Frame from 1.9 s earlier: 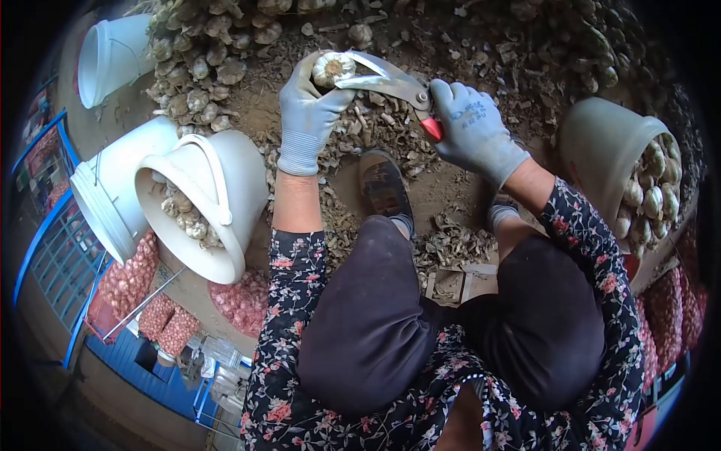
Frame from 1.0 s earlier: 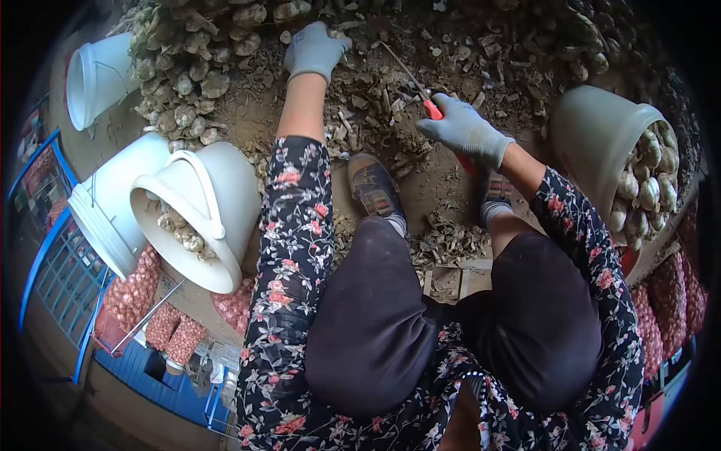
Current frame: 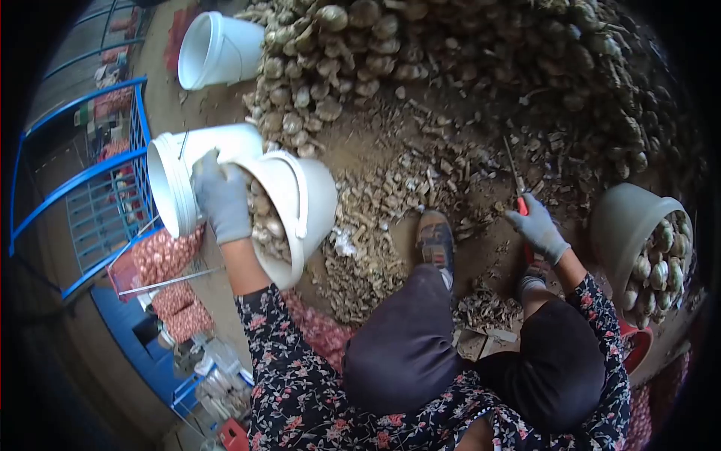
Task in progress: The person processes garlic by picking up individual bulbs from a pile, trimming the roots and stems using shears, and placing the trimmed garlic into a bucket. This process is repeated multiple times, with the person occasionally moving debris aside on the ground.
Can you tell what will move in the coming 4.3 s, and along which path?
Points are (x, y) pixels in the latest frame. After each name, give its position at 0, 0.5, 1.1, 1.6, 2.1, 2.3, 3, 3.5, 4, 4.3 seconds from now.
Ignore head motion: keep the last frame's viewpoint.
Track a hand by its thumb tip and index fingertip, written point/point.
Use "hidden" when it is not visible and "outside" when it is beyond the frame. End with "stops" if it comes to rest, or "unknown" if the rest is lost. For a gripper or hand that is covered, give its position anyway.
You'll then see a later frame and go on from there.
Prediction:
red-handled shears: (519, 189) (521, 189) (500, 176) (499, 195) (509, 193) (505, 185) (498, 184) (502, 189) (500, 205) (513, 205)
large garlic bulb: hidden (362, 44) (450, 146) (439, 153) (457, 149) (460, 153) (463, 153) (459, 169) (443, 192) (254, 229)
left hand: (239, 161)/(231, 144) (377, 56)/(359, 24) (459, 166)/(453, 126) (442, 149)/(443, 145) (462, 161)/(464, 139) (468, 172)/(465, 137) (475, 176)/(463, 138) (474, 196)/(471, 161) (449, 214)/(453, 190) (259, 219)/(240, 212)
right hand: (507, 214)/(516, 204) (514, 206)/(524, 192) (492, 211)/(499, 204) (495, 220)/(506, 206) (503, 218)/(513, 203) (512, 209)/(521, 191) (502, 209)/(515, 187) (513, 212)/(519, 185) (509, 230)/(517, 216) (515, 225)/(520, 213)

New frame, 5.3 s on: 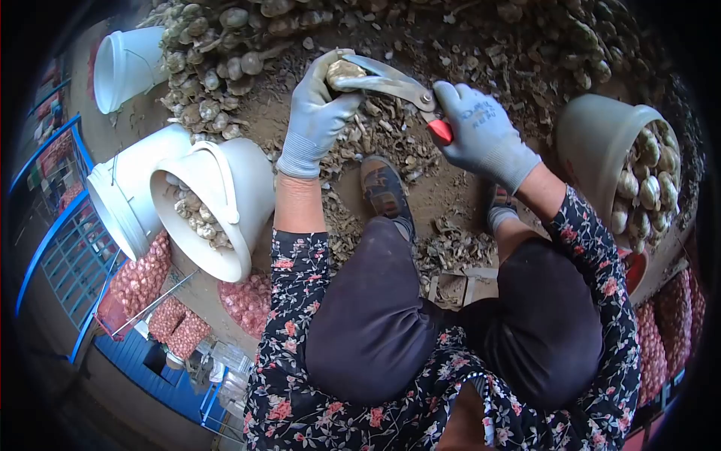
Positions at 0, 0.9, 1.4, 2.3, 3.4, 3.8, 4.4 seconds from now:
red-handled shears: (419, 96) (443, 134) (476, 120) (463, 121) (457, 141) (433, 145) (432, 142)
small white garlic bulb: (344, 74) (355, 96) (372, 92) hidden hidden hidden hidden
garlic bulb: hidden (406, 67) (406, 67) (411, 93) hidden hidden hidden
brownish garlic bulb: hidden (296, 127) (296, 127) (296, 127) (273, 125) (342, 132) (377, 136)
left hand: (358, 91)/(348, 54) (372, 106)/(358, 82) (378, 71)/(375, 69) (431, 114)/(414, 78) (274, 117)/(264, 134) (353, 143)/(339, 112) (400, 143)/(370, 110)
right hand: (438, 124)/(446, 101) (441, 164)/(453, 145) (470, 143)/(484, 140) (475, 149)/(485, 132) (453, 167)/(467, 153) (441, 171)/(449, 153) (444, 170)/(452, 146)

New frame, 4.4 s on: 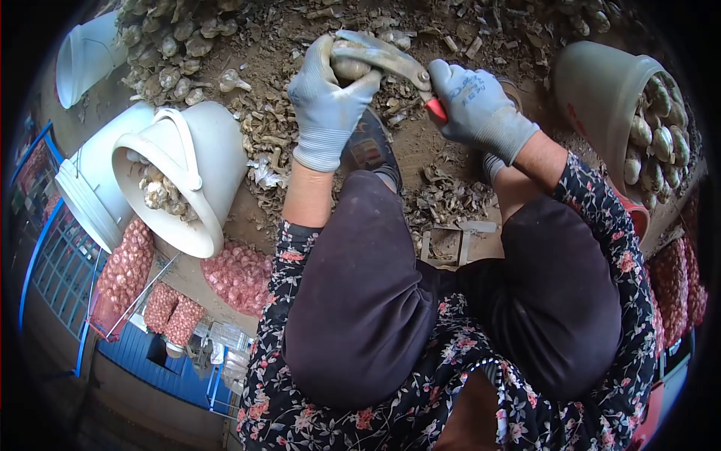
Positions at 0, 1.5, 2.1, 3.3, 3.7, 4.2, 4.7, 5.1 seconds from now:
red-handled shears: (417, 74) (465, 93) (459, 80) (449, 85) (457, 83) (458, 80) (439, 82) (407, 60)
garlic bulb: (394, 39) (392, 42) (394, 59) (387, 57) (379, 65) (131, 222) hidden hidden
white garlic bulb with stem: (231, 81) (231, 81) (231, 81) (231, 81) (231, 81) (231, 81) (233, 67) (331, 43)
left hand: (378, 72)/(340, 37) (399, 50)/(375, 45) (404, 75)/(395, 39) (405, 77)/(381, 37) (405, 89)/(389, 54) (134, 215)/(117, 221) (254, 66)/(249, 77) (359, 59)/(327, 31)
right hand: (433, 106)/(441, 79) (472, 122)/(485, 111) (470, 108)/(477, 79) (468, 119)/(472, 94) (464, 113)/(470, 94) (460, 104)/(471, 94) (450, 107)/(456, 92) (429, 87)/(430, 54)

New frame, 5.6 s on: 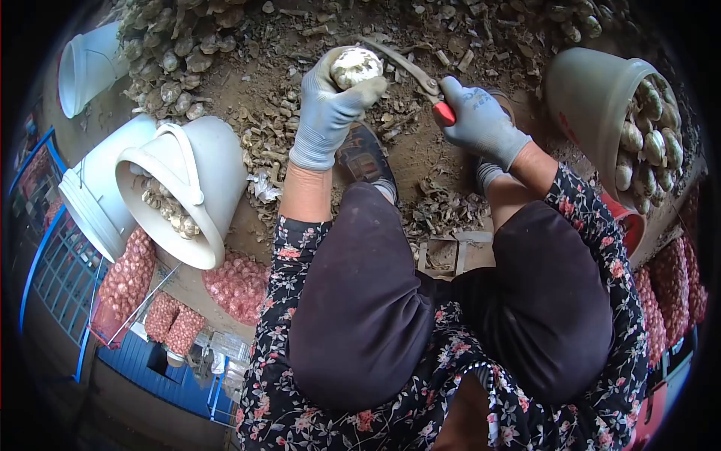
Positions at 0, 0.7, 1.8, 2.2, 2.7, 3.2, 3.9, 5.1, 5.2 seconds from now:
red-handled shears: (428, 86) (412, 108) (547, 73) (528, 69) (517, 49) (488, 66) (512, 49) (417, 89) (410, 95)
white garlic bulb with stem: (356, 68) (338, 72) hidden hidden hidden hidden hidden hidden hidden
left hand: (376, 80)/(366, 58) (354, 84)/(335, 54) unknown
right hand: (439, 112)/(449, 96) (409, 143)/(419, 148) (524, 63)/(523, 67) (515, 63)/(516, 66) (509, 52)/(512, 59) (482, 71)/(485, 63) (493, 48)/(495, 53) (439, 111)/(437, 84) (432, 121)/(435, 90)

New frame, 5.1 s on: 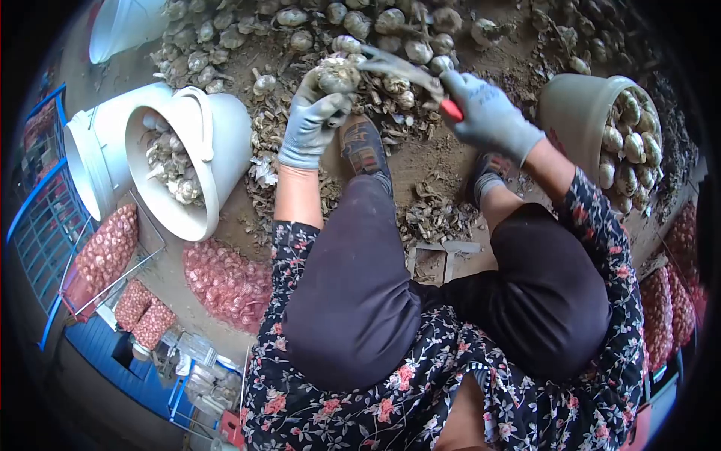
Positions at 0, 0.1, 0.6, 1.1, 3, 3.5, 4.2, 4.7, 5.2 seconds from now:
red-handled shears: (431, 86) (426, 88) (422, 87) (437, 92) (438, 101) (420, 115) (428, 109) (413, 103) (417, 108)
large garlic bulb: (337, 76) (338, 72) (349, 68) (368, 84) (150, 157) hidden hidden hidden hidden
garlic bulb with stem: (264, 85) (264, 85) (264, 85) (264, 85) (264, 85) (276, 84) (332, 89) (350, 81) (346, 86)
left hand: (337, 97)/(334, 65) (345, 96)/(341, 61) (371, 94)/(352, 55) (389, 107)/(375, 74) (156, 148)/(123, 153) (278, 97)/(288, 75) (347, 97)/(333, 72) (373, 99)/(349, 69) (370, 104)/(348, 75)
right hand: (449, 105)/(449, 84) (442, 112)/(447, 87) (434, 110)/(440, 80) (440, 118)/(451, 104) (430, 128)/(444, 123) (421, 140)/(432, 125) (423, 132)/(432, 120) (428, 132)/(435, 104) (430, 134)/(438, 108)

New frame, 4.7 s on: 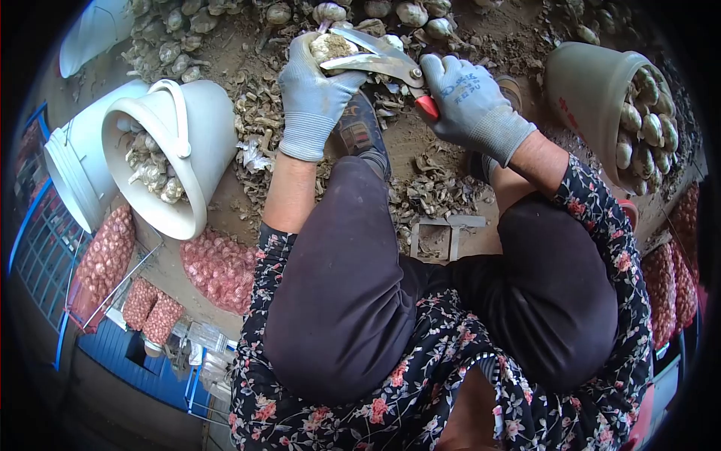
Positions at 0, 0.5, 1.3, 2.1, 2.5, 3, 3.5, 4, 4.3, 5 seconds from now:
red-handled shears: (409, 71) (414, 76) (436, 83) (441, 69) (425, 62) (448, 70) (440, 91) (442, 81) (432, 80) (412, 61)
garlic bulb with stem: (332, 51) (328, 57) (210, 108) hidden hidden hidden hidden hidden hidden hidden
purple-tinged garlic bulb: (329, 14) (329, 14) (329, 14) (334, 19) (364, 31) (356, 46) (326, 37) (135, 162) hidden hidden
brownish garlic bulb: hidden hidden hidden hidden hidden hidden hidden hidden (216, 35) (340, 37)
left hand: (362, 69)/(331, 37) (359, 75)/(330, 44) (225, 120)/(219, 103) (357, 33)/(336, 8) (391, 54)/(349, 7) (386, 69)/(356, 27) (334, 50)/(336, 21) (157, 143)/(134, 149) (236, 33)/(222, 25) (356, 58)/(333, 22)
right hand: (427, 102)/(435, 71) (430, 105)/(437, 76) (452, 105)/(460, 91) (454, 97)/(459, 77) (439, 92)/(450, 62) (456, 96)/(464, 76) (435, 124)/(440, 118) (437, 107)/(452, 119) (426, 109)/(443, 116) (426, 88)/(436, 56)

